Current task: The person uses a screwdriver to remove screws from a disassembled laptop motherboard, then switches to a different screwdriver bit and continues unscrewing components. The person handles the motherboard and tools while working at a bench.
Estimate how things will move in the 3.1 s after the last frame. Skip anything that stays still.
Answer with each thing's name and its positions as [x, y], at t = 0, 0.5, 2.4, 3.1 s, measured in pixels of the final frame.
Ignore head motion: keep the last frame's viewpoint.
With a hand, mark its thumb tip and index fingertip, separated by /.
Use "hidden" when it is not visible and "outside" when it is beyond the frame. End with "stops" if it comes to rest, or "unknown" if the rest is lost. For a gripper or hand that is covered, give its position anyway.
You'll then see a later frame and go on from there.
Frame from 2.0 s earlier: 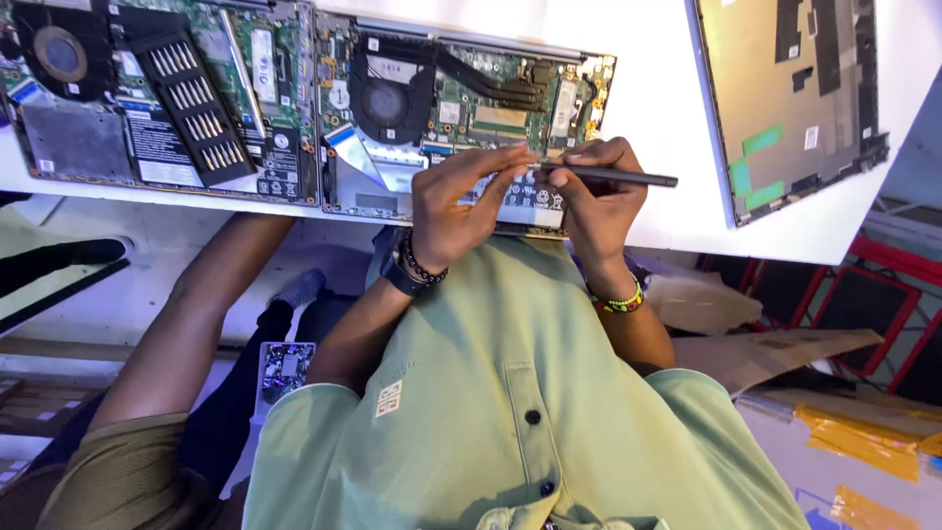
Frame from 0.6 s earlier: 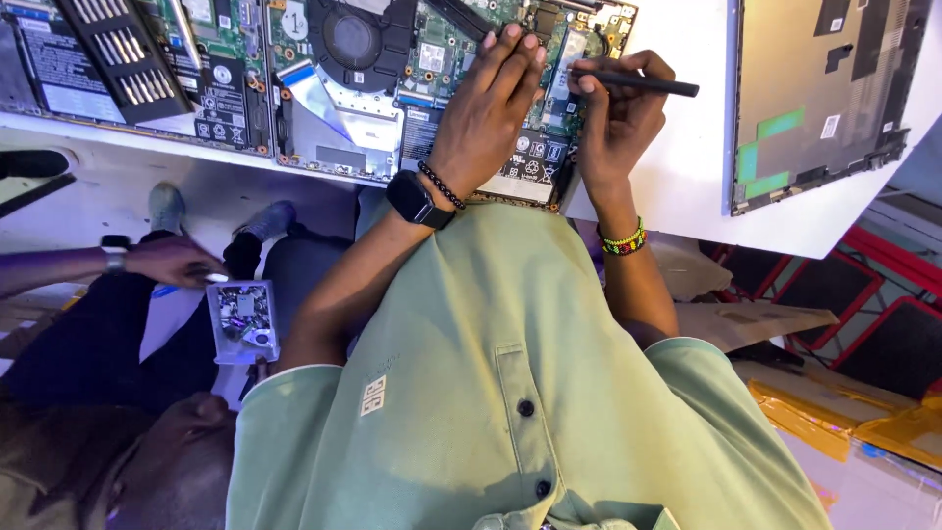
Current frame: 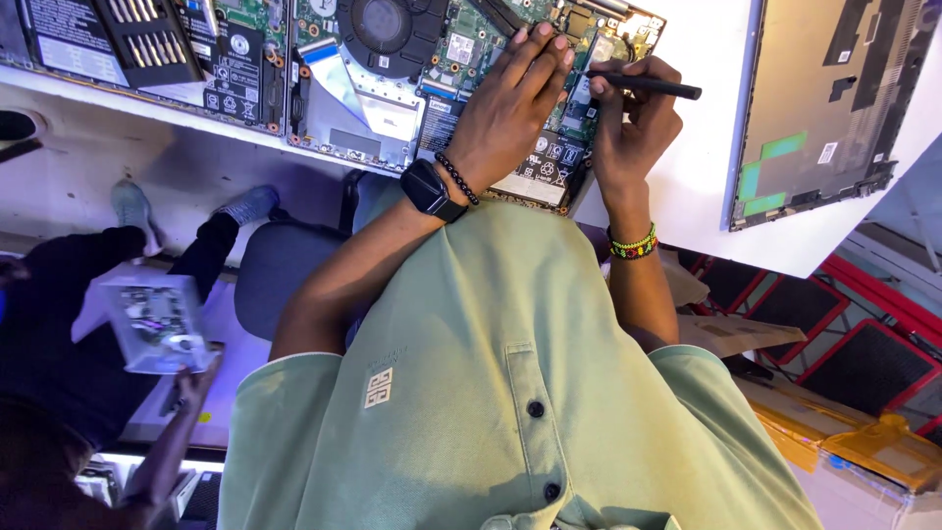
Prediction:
black precision screwdriver: [642, 82] [603, 85] [658, 50] [652, 59]
left hand: [560, 94]/[573, 53] [546, 71]/[594, 27] unknown
right hand: [600, 73]/[629, 72] [593, 76]/[587, 78] [606, 58]/[620, 59] [621, 62]/[629, 55]

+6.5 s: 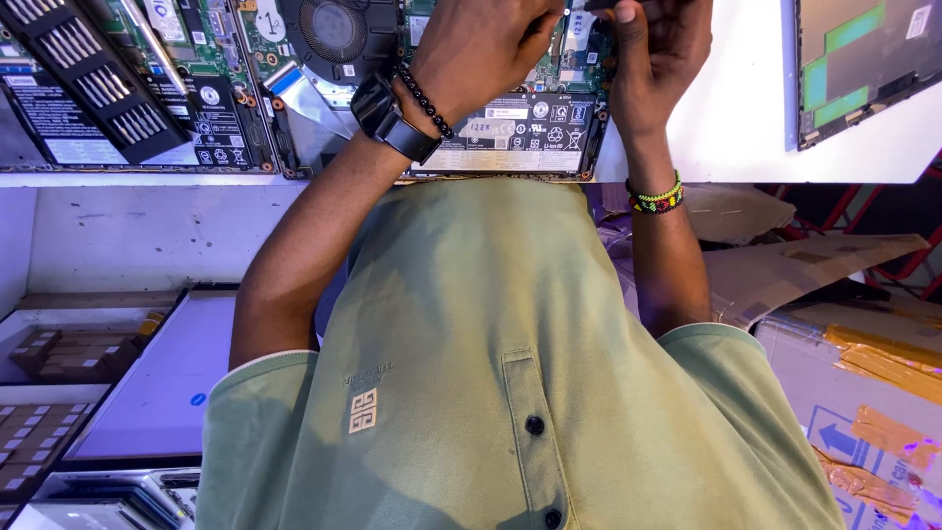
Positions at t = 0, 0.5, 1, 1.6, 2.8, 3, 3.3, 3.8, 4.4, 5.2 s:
black precision screwdriver: [606, 4] [608, 7] [673, 7] [674, 29] [676, 55] [670, 66] [675, 57] [691, 31] [628, 13] [191, 171]
right hand: outside [622, 5]/[637, 5] [638, 20]/[657, 2] [643, 37]/[656, 23] [643, 57]/[663, 44] [628, 55]/[658, 55] [631, 48]/[662, 44] [656, 31]/[676, 15] [594, 23]/[623, 4] [231, 187]/[219, 132]

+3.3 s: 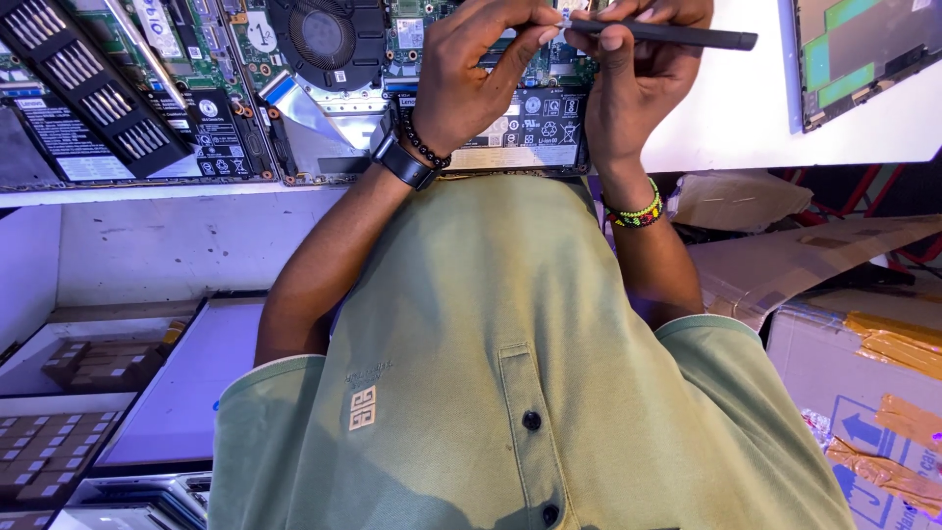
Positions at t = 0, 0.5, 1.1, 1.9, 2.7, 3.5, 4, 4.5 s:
black precision screwdriver: [662, 32] [680, 5] outside [183, 175] [76, 211] hidden hidden hidden
left hand: [547, 35]/[549, 17] [532, 25]/[527, 7] [476, 37]/[484, 6] [157, 206]/[143, 190] [56, 207]/[70, 210] [132, 180]/[135, 182] [118, 176]/[126, 178] [120, 173]/[128, 168]
right hand: [616, 26]/[649, 21] [643, 8]/outside [573, 1]/outside [222, 189]/[208, 135] [177, 161]/[205, 163] [110, 82]/[106, 90] [131, 96]/[98, 81] [177, 86]/[151, 99]

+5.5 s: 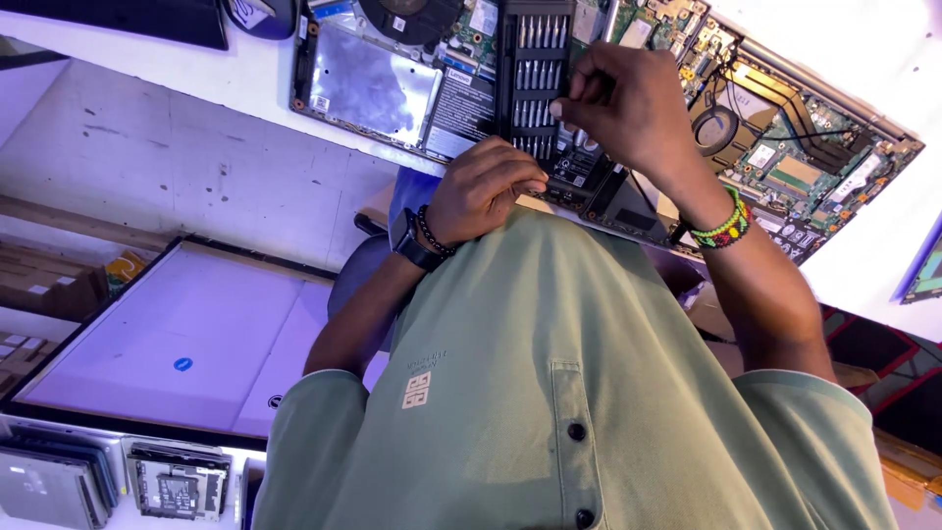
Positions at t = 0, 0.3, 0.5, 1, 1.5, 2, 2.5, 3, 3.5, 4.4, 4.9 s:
black precision screwdriver: hidden hidden hidden hidden [551, 180] [484, 157] [500, 116] [513, 104] [511, 102] [509, 105] [516, 101]
silver precision screwdriver: [609, 22] [609, 22] [609, 22] [609, 22] [612, 66] [674, 115] [622, 193] [613, 192] [599, 193] [582, 186] [600, 145]
left hand: [544, 182]/[543, 179] [537, 177]/[543, 176] [539, 174]/[543, 177] [538, 174]/[542, 173] [518, 174]/[521, 171] [452, 140]/[462, 141] [474, 129]/[476, 119] [495, 116]/[496, 101] [493, 114]/[494, 102] [490, 119]/[491, 104] [499, 116]/[499, 103]
right hand: [551, 108]/[577, 97] [552, 114]/[572, 108] [560, 118]/[567, 105] [564, 115]/[573, 105] [610, 73]/[623, 85] [634, 127]/[661, 118] [592, 191]/[624, 190] [584, 189]/[628, 192] [578, 185]/[608, 196] [556, 172]/[590, 175] [582, 141]/[608, 141]

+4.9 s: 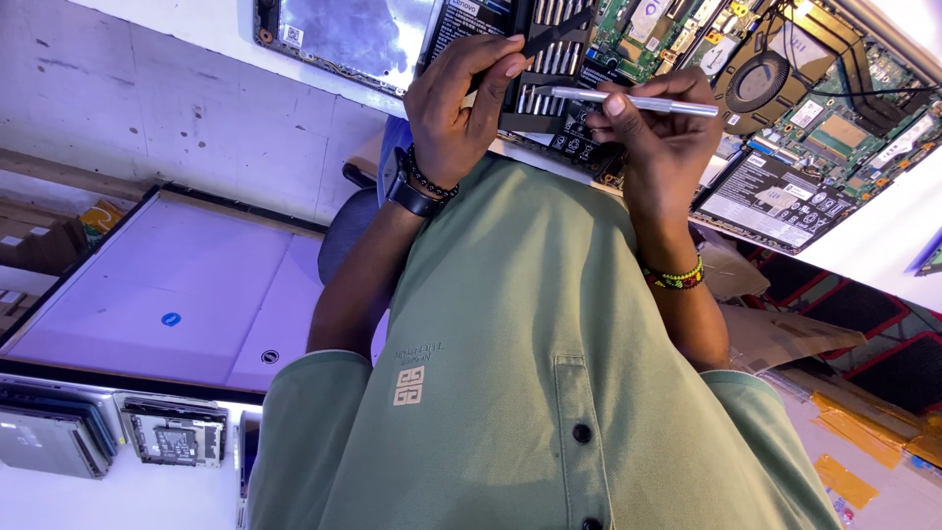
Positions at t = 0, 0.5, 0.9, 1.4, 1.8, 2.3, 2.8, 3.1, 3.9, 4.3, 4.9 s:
black precision screwdriver: [536, 43] [536, 45] [535, 47] [534, 52] [532, 53] [541, 48] [541, 47] [538, 49] [516, 36] [488, 45] [474, 47]
silver precision screwdriver: [633, 102] [629, 96] [643, 99] [634, 110] [630, 116] [620, 104] [626, 94] [620, 98] [709, 107] [543, 161] [527, 142]
left hand: [514, 62]/[515, 44] [513, 63]/[514, 47] [514, 65]/[515, 48] [510, 69]/[511, 52] [509, 69]/[509, 55] [507, 67]/[515, 53] [510, 65]/[515, 50] [509, 68]/[514, 52] [488, 60]/[491, 44] [460, 62]/[463, 44] [446, 65]/[451, 49]
right hand: [609, 95]/[639, 96] [616, 87]/[636, 88] [626, 91]/[649, 89] [609, 100]/[643, 105] [603, 105]/[634, 112] [609, 100]/[627, 102] [618, 79]/[627, 94] [612, 86]/[620, 92] [724, 92]/[713, 97] [526, 137]/[533, 104] [527, 121]/[530, 96]

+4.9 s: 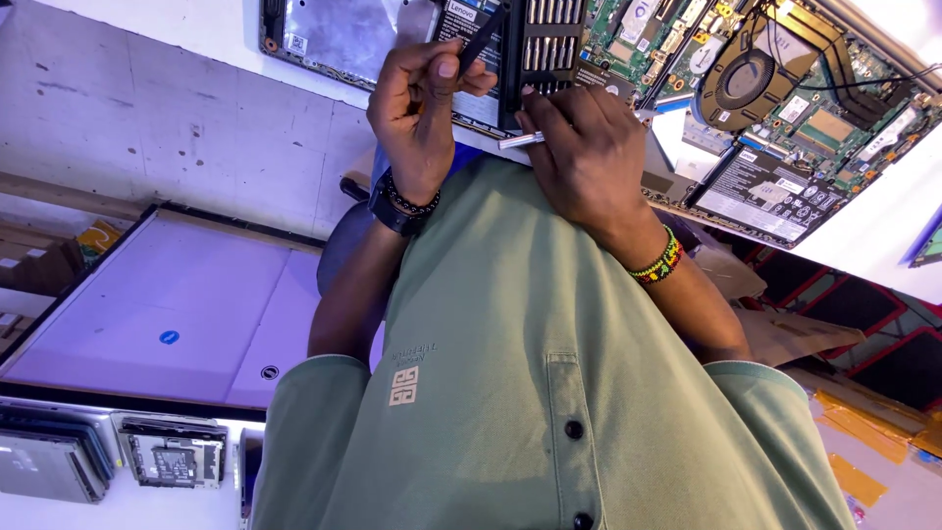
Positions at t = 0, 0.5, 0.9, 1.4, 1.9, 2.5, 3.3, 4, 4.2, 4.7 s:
black precision screwdriver: [474, 47] [481, 48] [502, 87] [572, 117] [570, 128] [518, 128] [583, 187] [806, 268] [885, 270] outside
silver precision screwdriver: [527, 140] [521, 121] [643, 95] [640, 126] [632, 115] [562, 133] [717, 103] [707, 137] stops
left hand: [447, 65]/[452, 49] [452, 66]/[457, 50] [481, 91]/[486, 82] [532, 130]/[535, 117] [519, 133]/[524, 122] [485, 131]/[486, 127] [569, 185]/[570, 180] [847, 246]/[854, 236] [828, 225]/[843, 223] [902, 266]/[918, 259]
right hand: [526, 118]/[529, 94] [542, 101]/[540, 95] [606, 96]/[591, 107] [629, 128]/[639, 123] [627, 115]/[629, 109] [580, 129]/[562, 123] [704, 98]/[758, 76] [784, 304]/[753, 276] [832, 293]/[848, 276] [914, 285]/[938, 295]

